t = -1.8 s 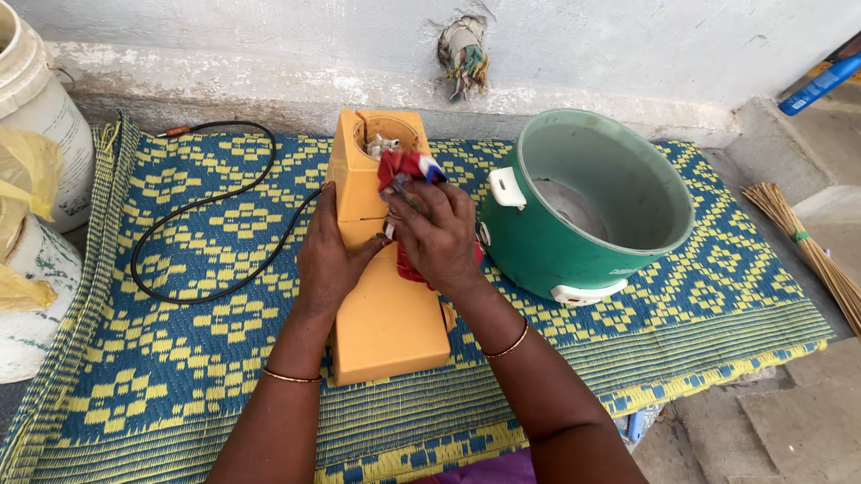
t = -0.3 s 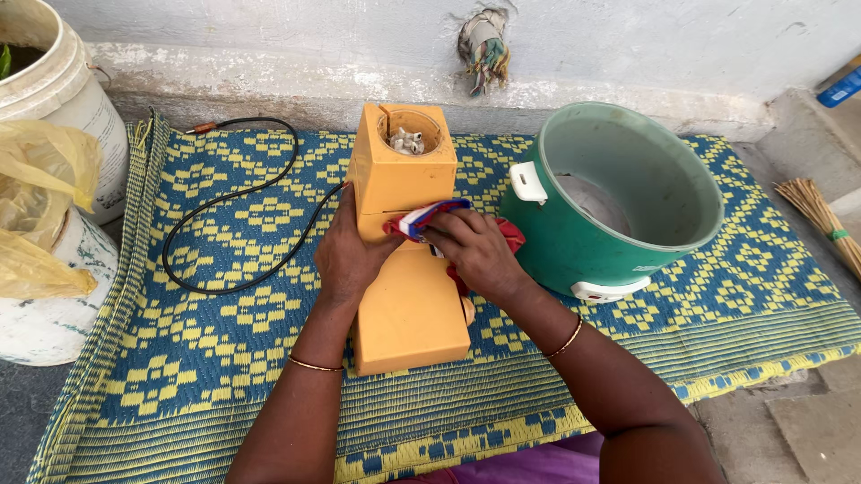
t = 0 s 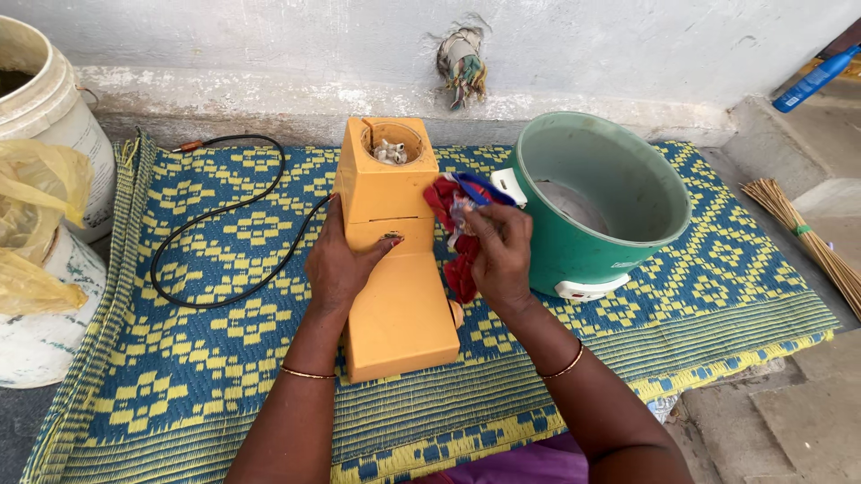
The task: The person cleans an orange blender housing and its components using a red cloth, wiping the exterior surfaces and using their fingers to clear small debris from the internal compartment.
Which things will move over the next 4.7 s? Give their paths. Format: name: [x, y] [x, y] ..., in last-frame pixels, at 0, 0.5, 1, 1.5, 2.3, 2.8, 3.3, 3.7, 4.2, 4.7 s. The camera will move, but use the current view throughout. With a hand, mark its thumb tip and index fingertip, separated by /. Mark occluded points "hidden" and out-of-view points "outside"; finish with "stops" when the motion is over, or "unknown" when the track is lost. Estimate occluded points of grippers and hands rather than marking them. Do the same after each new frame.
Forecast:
red cloth with blue and white trim: [455, 222] [411, 192] [461, 323] [418, 265] [418, 283] [406, 304] [421, 323] [425, 304] [417, 323] [408, 314]
left hand: [397, 243]/[334, 192] [396, 240]/[336, 189] [377, 235]/[335, 192] [316, 217]/[337, 198] [319, 217]/[334, 198] stops
right hand: [486, 236]/[466, 209] [427, 217]/[414, 188] [457, 292]/[432, 279] [342, 309]/[327, 287] [414, 316]/[405, 287] [399, 324]/[381, 303] [414, 349]/[387, 333] [388, 294]/[369, 279] [418, 347]/[391, 329] [397, 322]/[377, 306]

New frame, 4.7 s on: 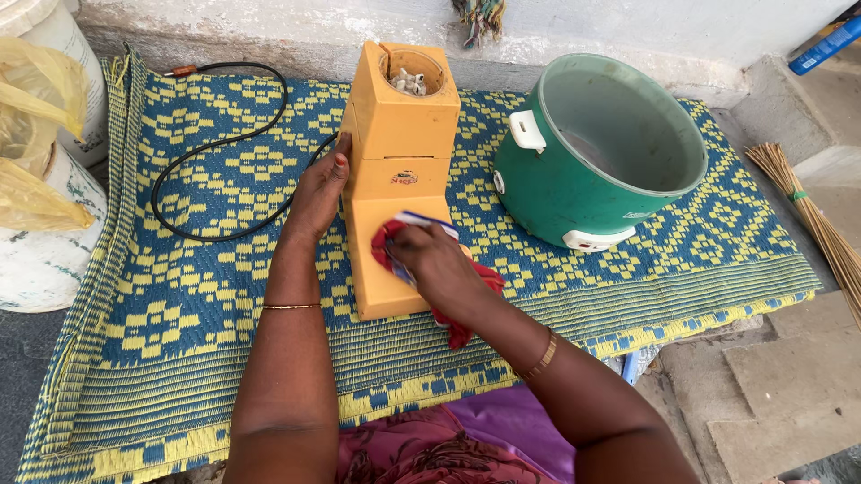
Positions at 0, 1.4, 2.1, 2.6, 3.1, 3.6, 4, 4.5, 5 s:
red cloth with blue and white trim: [424, 259] [459, 295] [544, 283] [453, 307] [450, 308] [456, 313] [457, 315] [457, 326] [475, 329]
right hand: [413, 267]/[392, 251] [468, 247]/[468, 251] [608, 230]/[601, 240] [415, 252]/[395, 236] [416, 244]/[393, 229] [417, 245]/[395, 230] [415, 246]/[394, 234] [436, 263]/[420, 242] [456, 261]/[438, 242]

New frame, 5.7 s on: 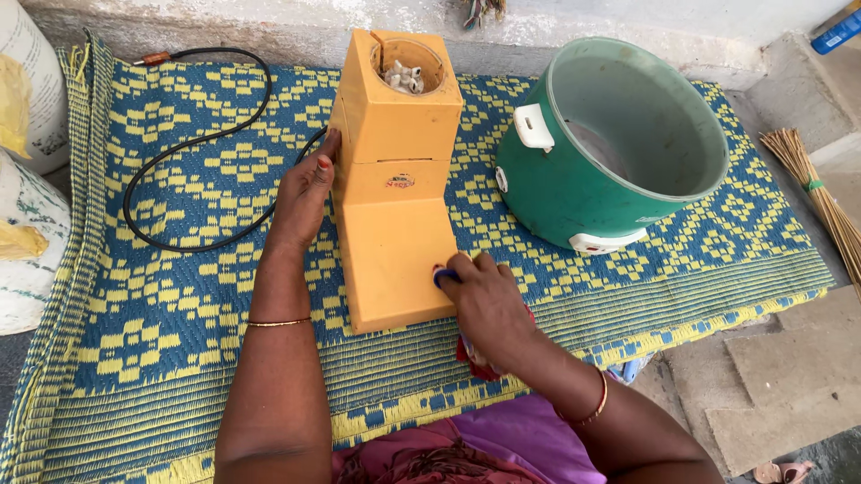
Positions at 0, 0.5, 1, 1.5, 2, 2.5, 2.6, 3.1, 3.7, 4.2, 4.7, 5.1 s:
red cloth with blue and white trim: [474, 347] [478, 341] [451, 247] [468, 250] [483, 262] [485, 260] [486, 262] [478, 258] [476, 257] [475, 248] [463, 193] [391, 166]
left hand: [326, 156]/[332, 135] [325, 155]/[333, 133] [300, 155]/[329, 133] [312, 158]/[333, 134] [317, 153]/[332, 133] [325, 156]/[336, 132] [339, 162]/[334, 133] [398, 187]/[330, 133] stops
right hand: [459, 298]/[441, 278] [459, 295]/[438, 280] [345, 244]/[335, 239] [385, 232]/[361, 216] [482, 226]/[469, 207] [456, 213]/[437, 197] [457, 201]/[439, 188] [445, 204]/[429, 188] [448, 202]/[427, 185] [444, 199]/[428, 184] [399, 205]/[382, 189] [406, 185]/[382, 167]

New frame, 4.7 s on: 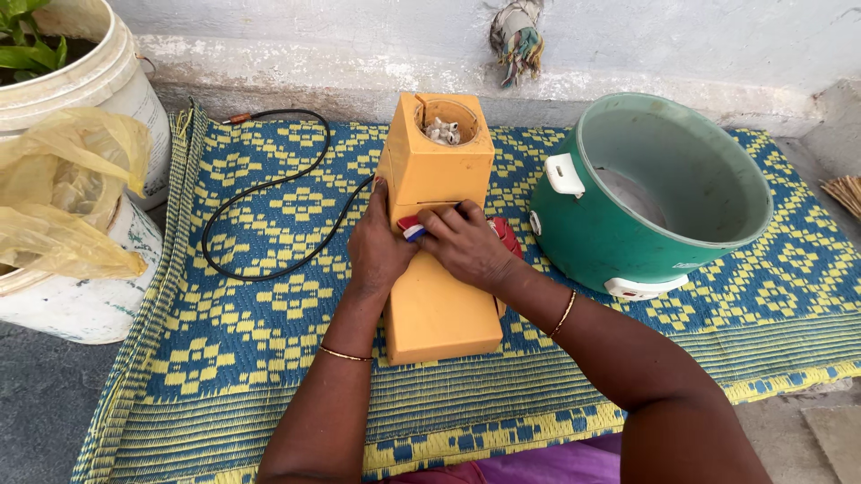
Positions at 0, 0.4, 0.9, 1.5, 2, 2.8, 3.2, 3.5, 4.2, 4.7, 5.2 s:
red cloth with blue and white trim: [491, 235] [426, 209] [501, 230] [484, 238] [489, 239] [479, 241] [473, 230] [454, 228] [474, 280] [479, 291] [535, 317]
left hand: [427, 232]/[375, 178] [432, 232]/[378, 179] [435, 228]/[380, 179] [434, 231]/[380, 180] [430, 231]/[374, 181] [431, 231]/[373, 182] [429, 231]/[374, 180] [431, 230]/[374, 180] [405, 211]/[380, 183] [348, 196]/[375, 185] [362, 198]/[377, 184]
right hand: [431, 245]/[417, 229] [438, 227]/[417, 210] [454, 209]/[438, 181] [479, 241]/[487, 205] [472, 262]/[469, 240] [480, 255]/[478, 238] [447, 240]/[437, 215] [460, 244]/[454, 224] [468, 267]/[445, 245] [378, 263]/[362, 245] [478, 293]/[445, 270]

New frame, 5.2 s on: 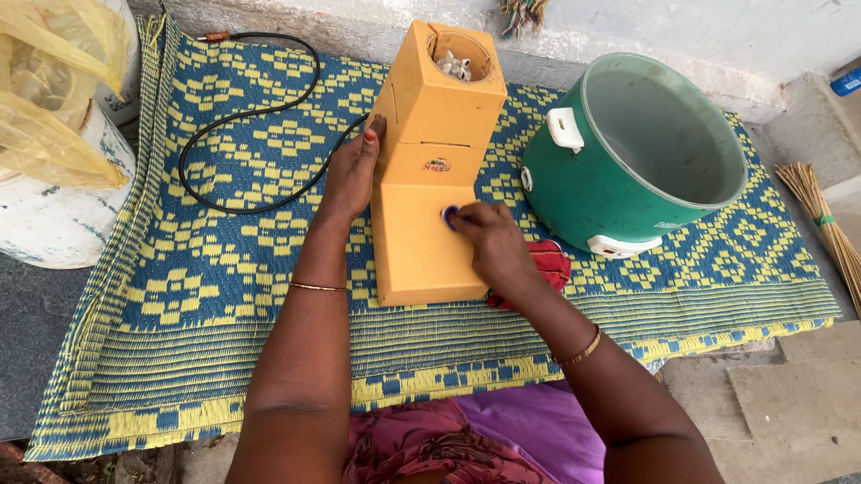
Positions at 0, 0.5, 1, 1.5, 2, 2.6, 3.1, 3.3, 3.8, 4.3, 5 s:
red cloth with blue and white trim: [535, 266] [497, 248] [490, 285] [471, 281] [478, 293] [479, 289] [483, 277] [500, 271] [501, 285] [515, 293] [525, 289]
left hand: [372, 131]/[380, 123] [372, 133]/[377, 123] [368, 137]/[376, 126] [372, 134]/[379, 124] [426, 201]/[376, 114] [424, 199]/[377, 113] [426, 198]/[380, 116] [426, 197]/[380, 117] [425, 196]/[376, 115] [426, 193]/[382, 115] [463, 272]/[453, 214]
right hand: [480, 241]/[450, 216] [418, 217]/[392, 197] [428, 253]/[394, 233] [384, 303]/[377, 294] [414, 341]/[402, 322] [405, 332]/[395, 317] [427, 314]/[406, 301] [479, 302]/[452, 294] [448, 323]/[429, 307] [462, 330]/[448, 313] [499, 301]/[484, 302]

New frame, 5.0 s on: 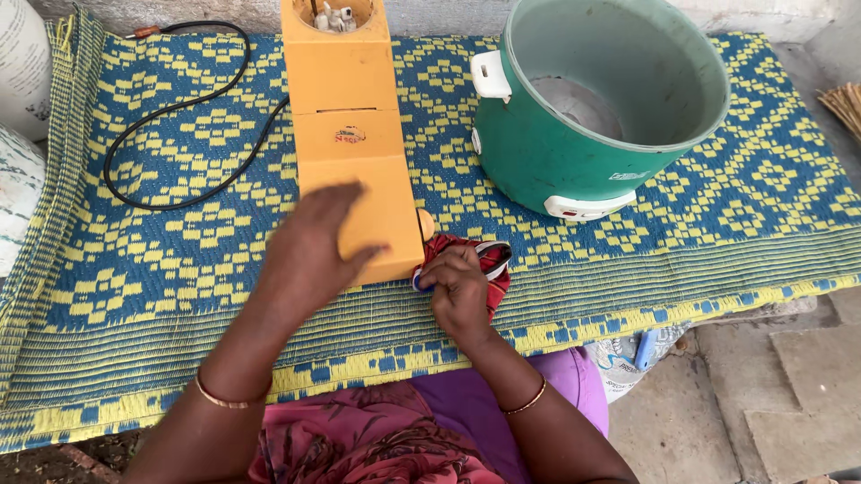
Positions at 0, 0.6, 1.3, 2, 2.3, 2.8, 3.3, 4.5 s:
left hand: [379, 254]/[358, 192] [404, 270]/[390, 238] [403, 271]/[390, 239] [385, 285]/[390, 246] [356, 276]/[354, 252] [355, 278]/[350, 256] [346, 282]/[347, 252] [345, 264]/[328, 249]
right hand: [443, 281]/[425, 283] [455, 259]/[438, 262] [456, 263]/[436, 261] [456, 263]/[436, 263] [455, 263]/[435, 264] [454, 264]/[434, 266] [458, 259]/[444, 246] [428, 275]/[395, 260]

